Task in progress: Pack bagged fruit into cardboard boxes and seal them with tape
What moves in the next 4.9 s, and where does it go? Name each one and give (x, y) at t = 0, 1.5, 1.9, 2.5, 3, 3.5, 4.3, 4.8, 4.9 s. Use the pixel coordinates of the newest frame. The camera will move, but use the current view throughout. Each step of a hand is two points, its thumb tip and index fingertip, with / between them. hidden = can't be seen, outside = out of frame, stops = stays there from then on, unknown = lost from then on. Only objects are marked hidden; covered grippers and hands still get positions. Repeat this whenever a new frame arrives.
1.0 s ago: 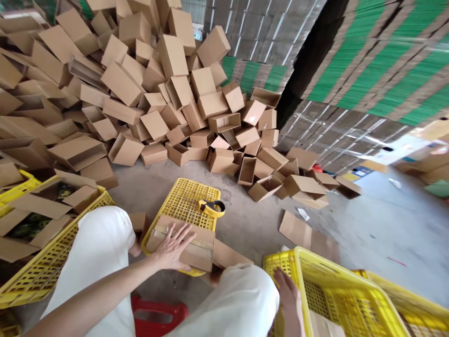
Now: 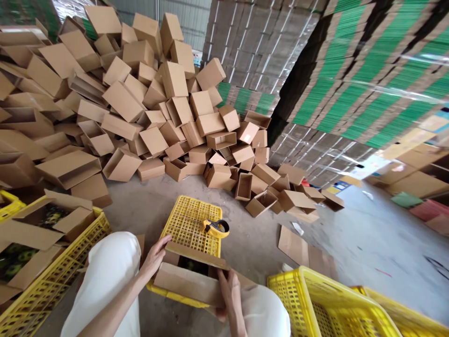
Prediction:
left hand: (164, 251)/(172, 236) (175, 262)/(165, 231) (175, 260)/(169, 230) (164, 249)/(170, 241) (173, 272)/(177, 250) (156, 250)/(161, 237) (167, 248)/(171, 238) (169, 251)/(169, 237) (169, 251)/(169, 237)
right hand: (222, 266)/(220, 265) (226, 273)/(226, 255) (224, 266)/(225, 262) (229, 305)/(221, 277) (217, 292)/(213, 284) (214, 297)/(217, 261) (227, 265)/(233, 255) (204, 285)/(200, 271) (197, 287)/(195, 274)

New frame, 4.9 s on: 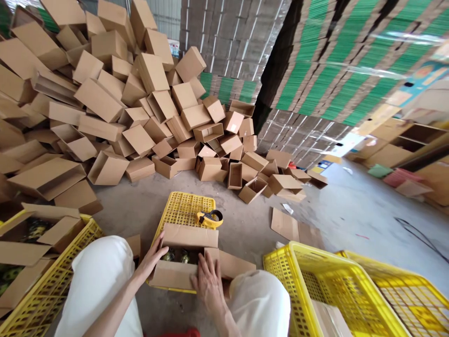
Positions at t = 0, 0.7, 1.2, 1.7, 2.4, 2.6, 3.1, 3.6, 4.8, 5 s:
left hand: (165, 245)/(164, 232) (165, 247)/(169, 234) (158, 246)/(166, 238) (155, 243)/(163, 236) (155, 240)/(162, 237) (153, 242)/(161, 238) (158, 243)/(163, 236) (167, 248)/(163, 229) stops
right hand: (195, 274)/(193, 263) (195, 270)/(192, 278) (202, 261)/(203, 273) (199, 257)/(200, 268) (220, 263)/(213, 269) (215, 265)/(218, 291) (218, 279)/(223, 264) (220, 261)/(217, 242) (215, 267)/(211, 251) (215, 265)/(219, 244)

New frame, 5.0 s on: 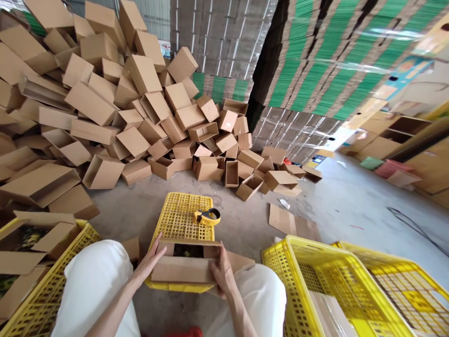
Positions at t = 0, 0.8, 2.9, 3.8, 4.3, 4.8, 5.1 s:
cardboard box of bagged fruit: (186, 262) (187, 263) (185, 257) (187, 259) (187, 256) (188, 252) (189, 252)
left hand: (164, 245)/(160, 232) (155, 243)/(156, 239) (153, 241)/(160, 237) (159, 243)/(161, 234) (156, 243)/(156, 235) (167, 254)/(165, 236) (165, 251)/(165, 235)
right hand: (213, 261)/(216, 240) (219, 252)/(217, 250) (213, 259)/(213, 248) (216, 253)/(217, 248) (211, 247)/(213, 237) (208, 246)/(212, 233) (230, 246)/(231, 240)

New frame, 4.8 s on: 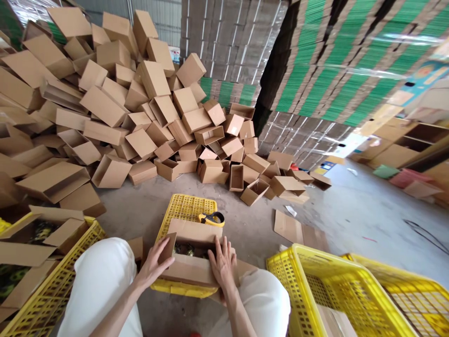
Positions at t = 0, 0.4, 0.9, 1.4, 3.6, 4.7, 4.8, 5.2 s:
left hand: (170, 255)/(169, 238) (169, 252)/(169, 237) (166, 251)/(166, 237) (161, 245)/(161, 252) (164, 241)/(165, 234) (163, 246)/(161, 232) (162, 246)/(162, 233) (162, 247)/(164, 236)
right hand: (211, 250)/(216, 237) (234, 251)/(235, 246) (199, 269)/(201, 259) (203, 264)/(205, 272) (218, 277)/(215, 263) (212, 250)/(209, 245) (212, 252)/(208, 244) (213, 251)/(212, 247)

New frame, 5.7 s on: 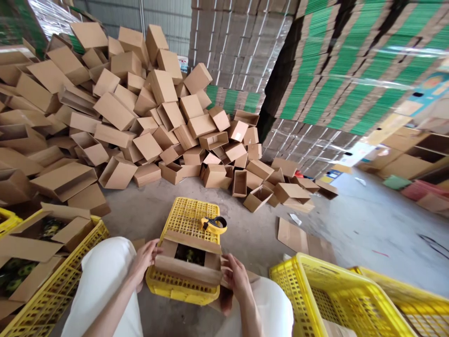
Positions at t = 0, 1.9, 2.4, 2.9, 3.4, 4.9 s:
left hand: (156, 239)/(159, 240) (154, 233)/(161, 236) (162, 237)/(163, 232) (157, 235)/(163, 235) (173, 261)/(172, 241) (159, 243)/(162, 234)
right hand: (227, 253)/(222, 258) (219, 263)/(217, 253) (216, 262)/(209, 260) (211, 259)/(208, 258) (231, 253)/(234, 248) (209, 267)/(204, 242)

